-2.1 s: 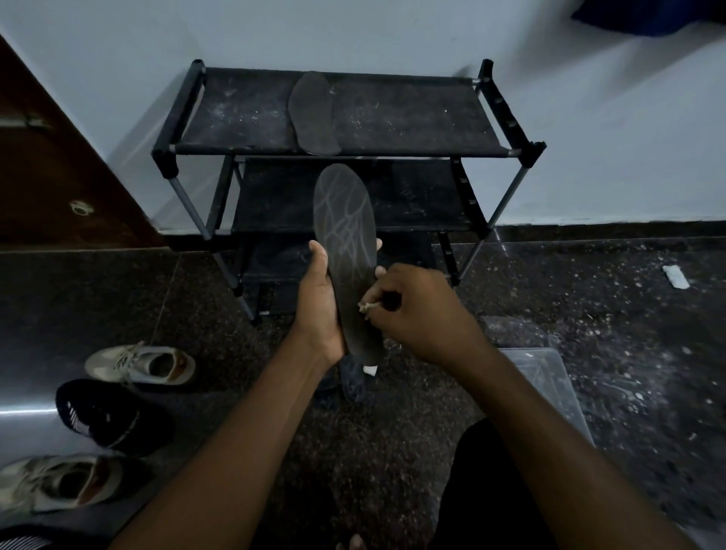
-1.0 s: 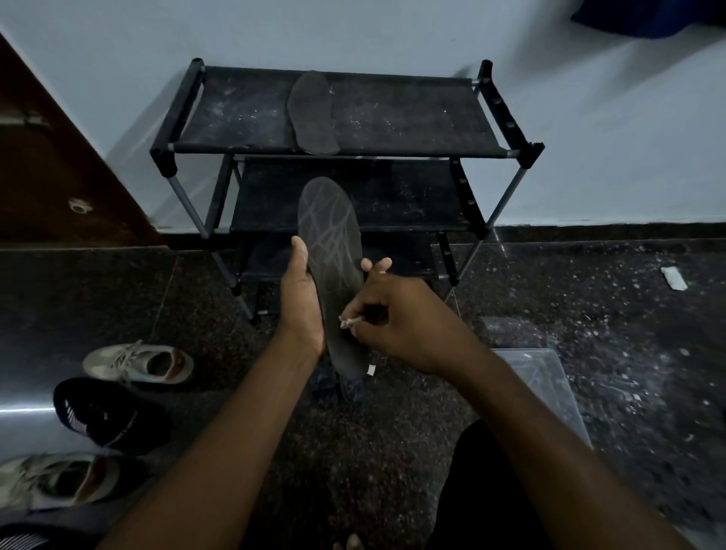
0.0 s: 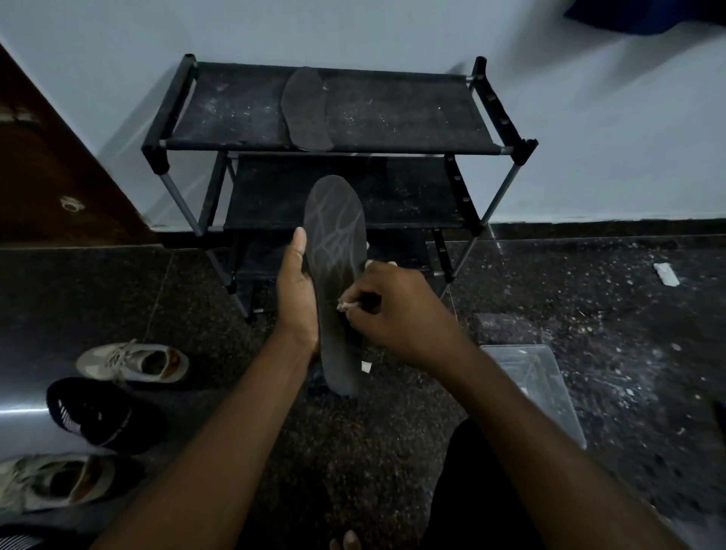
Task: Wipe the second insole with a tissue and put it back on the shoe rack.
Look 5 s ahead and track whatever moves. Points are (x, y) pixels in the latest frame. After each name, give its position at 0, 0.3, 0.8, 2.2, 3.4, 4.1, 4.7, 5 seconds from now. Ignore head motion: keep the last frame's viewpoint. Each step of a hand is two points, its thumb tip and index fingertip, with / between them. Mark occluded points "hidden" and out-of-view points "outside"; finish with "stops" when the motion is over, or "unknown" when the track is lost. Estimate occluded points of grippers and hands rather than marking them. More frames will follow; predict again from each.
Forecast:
dark gray insole: (336, 278) (337, 279) (333, 280) (344, 280) (341, 282) (348, 291) (345, 292) (344, 298)
left hand: (302, 236)/(354, 232) (302, 236)/(362, 236) (299, 236)/(358, 235) (313, 240)/(363, 241) (315, 242)/(359, 245) (318, 237)/(362, 243) (320, 235)/(367, 244) (326, 238)/(370, 243)

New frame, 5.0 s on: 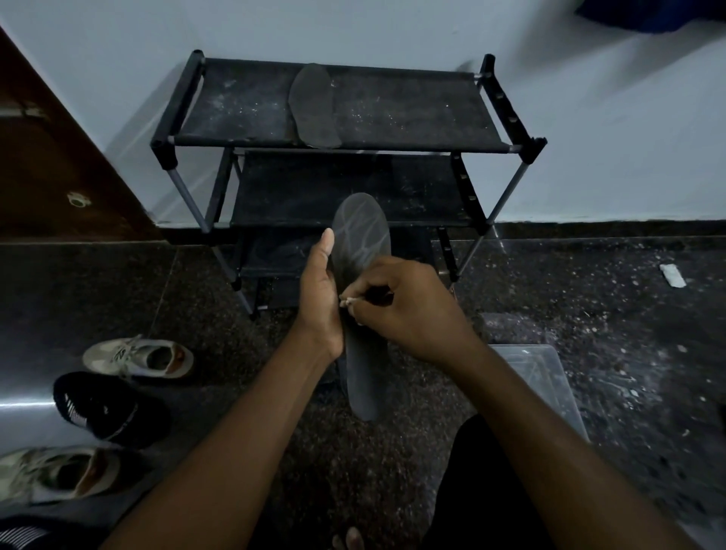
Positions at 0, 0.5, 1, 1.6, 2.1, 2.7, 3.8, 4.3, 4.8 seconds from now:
small crumpled tissue: (346, 302) (354, 300) (353, 298) (360, 295) (368, 283) (369, 291) (358, 309) (368, 295) (361, 297)
left hand: (334, 235)/(378, 240) (330, 235)/(370, 239) (327, 234)/(367, 236) (329, 235)/(375, 238) (334, 235)/(378, 240) (328, 234)/(373, 237) (316, 236)/(382, 241) (324, 240)/(386, 255) (320, 241)/(380, 248)
right hand: (352, 301)/(345, 298) (359, 299)/(352, 298) (358, 299)/(353, 298) (366, 296)/(359, 298) (374, 284)/(366, 283) (375, 289)/(365, 290) (367, 307)/(356, 308) (378, 293)/(367, 296) (369, 296)/(360, 297)

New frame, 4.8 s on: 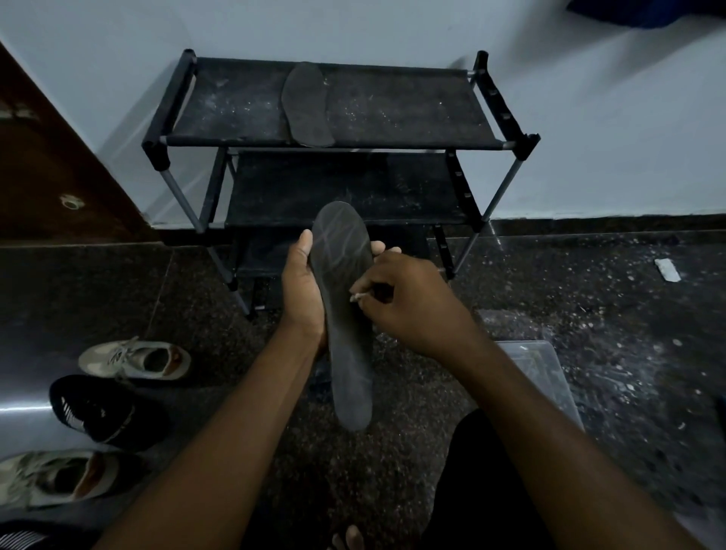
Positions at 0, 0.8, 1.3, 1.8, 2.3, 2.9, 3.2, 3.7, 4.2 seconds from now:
dark gray insole: (344, 306) (346, 310) (350, 312) (353, 315) (348, 316) (355, 316) (353, 317) (356, 320) (353, 325)
small crumpled tissue: (356, 296) (359, 290) (369, 284) (366, 279) (353, 291) (360, 282) (355, 290) (348, 284) (339, 293)
left hand: (314, 240)/(375, 246) (323, 235)/(380, 240) (326, 236)/(378, 249) (334, 240)/(383, 254) (324, 232)/(370, 240) (324, 236)/(385, 248) (316, 232)/(382, 248) (326, 238)/(383, 246) (326, 232)/(375, 248)
right hand: (364, 295)/(355, 296) (366, 287)/(359, 289) (376, 281)/(367, 287) (371, 278)/(364, 280) (359, 292)/(352, 291) (364, 283)/(356, 273) (361, 290)/(350, 288) (354, 285)/(344, 275) (346, 295)/(334, 287)

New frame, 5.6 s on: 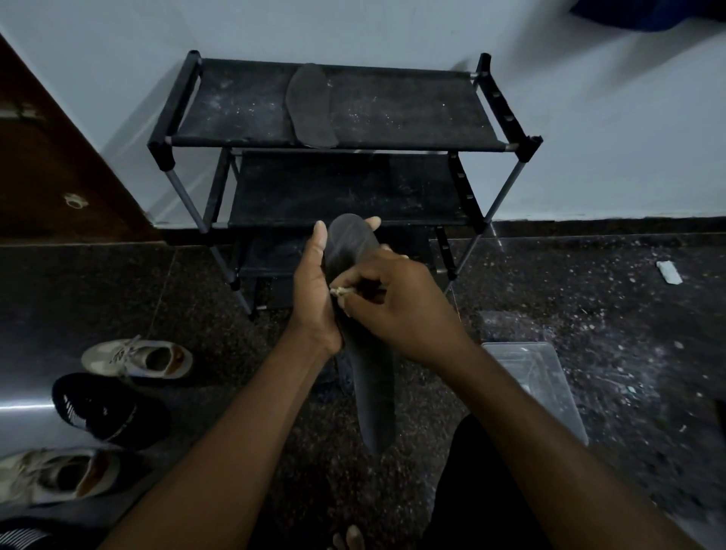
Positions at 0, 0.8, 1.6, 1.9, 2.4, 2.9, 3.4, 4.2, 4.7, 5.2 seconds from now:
small crumpled tissue: (339, 291) (344, 286) (348, 278) (360, 275) (351, 273) (347, 284) (355, 284) (356, 284) (366, 281) (373, 275)
left hand: (326, 226)/(377, 232) (327, 226)/(378, 230) (335, 229)/(386, 235) (335, 228)/(388, 235) (344, 230)/(390, 239) (333, 228)/(382, 236) (327, 225)/(381, 235) (322, 224)/(379, 233) (332, 233)/(385, 245) (334, 232)/(385, 247)
right hand: (345, 293)/(336, 287) (350, 286)/(341, 282) (357, 277)/(346, 272) (364, 276)/(358, 270) (359, 271)/(350, 265) (354, 285)/(345, 280) (363, 283)/(354, 281) (363, 282)/(352, 279) (372, 280)/(361, 279) (379, 273)/(370, 274)

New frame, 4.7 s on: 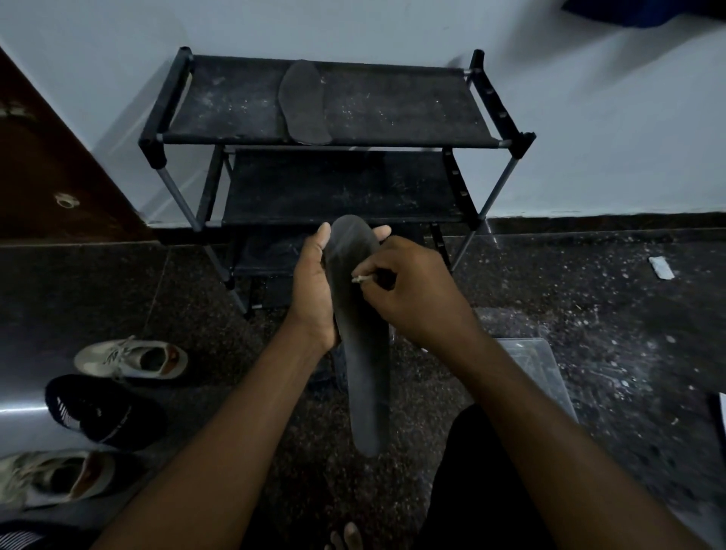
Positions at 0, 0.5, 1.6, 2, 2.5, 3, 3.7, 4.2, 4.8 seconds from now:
small crumpled tissue: (360, 278) (367, 271) (361, 269) (359, 283) (365, 279) (367, 271) (372, 249) (359, 263) (364, 262)
left hand: (326, 230)/(379, 242) (327, 229)/(379, 243) (335, 232)/(386, 250) (323, 225)/(377, 241) (323, 227)/(377, 238) (328, 230)/(382, 242) (348, 235)/(393, 248) (341, 231)/(390, 250) (337, 235)/(390, 250)
right hand: (366, 277)/(355, 275) (373, 269)/(364, 271) (368, 265)/(359, 263) (363, 280)/(356, 276) (368, 277)/(361, 275) (372, 267)/(364, 266) (379, 249)/(371, 241) (365, 262)/(357, 255) (371, 260)/(364, 253)

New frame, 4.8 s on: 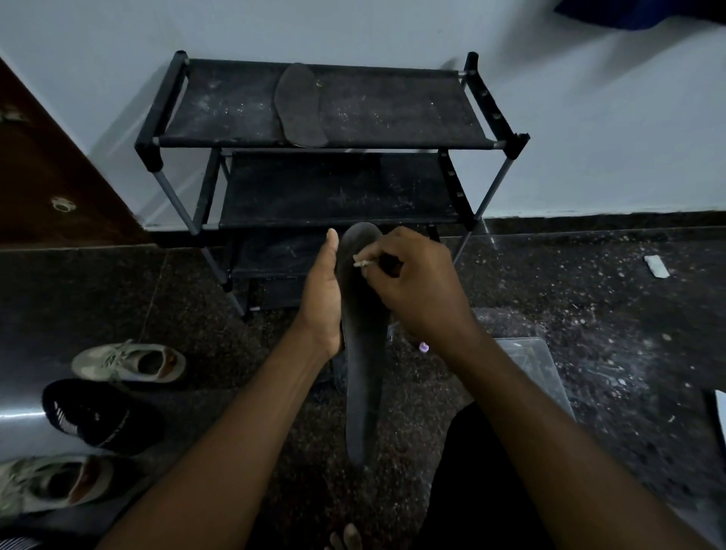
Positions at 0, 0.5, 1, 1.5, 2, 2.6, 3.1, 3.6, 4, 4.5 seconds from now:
left hand: (333, 236)/(386, 251) (341, 237)/(390, 252) (348, 240)/(393, 256) (343, 240)/(390, 256) (342, 237)/(393, 253) (338, 235)/(390, 251) (329, 233)/(384, 250) (327, 230)/(385, 248) (328, 231)/(385, 249) (333, 229)/(388, 248)
right hand: (367, 262)/(361, 254) (365, 258)/(358, 251) (363, 254)/(358, 247) (358, 259)/(352, 254) (366, 254)/(360, 243) (358, 259)/(355, 249) (353, 271)/(344, 247) (357, 257)/(350, 245) (357, 258)/(349, 240) (362, 252)/(354, 238)

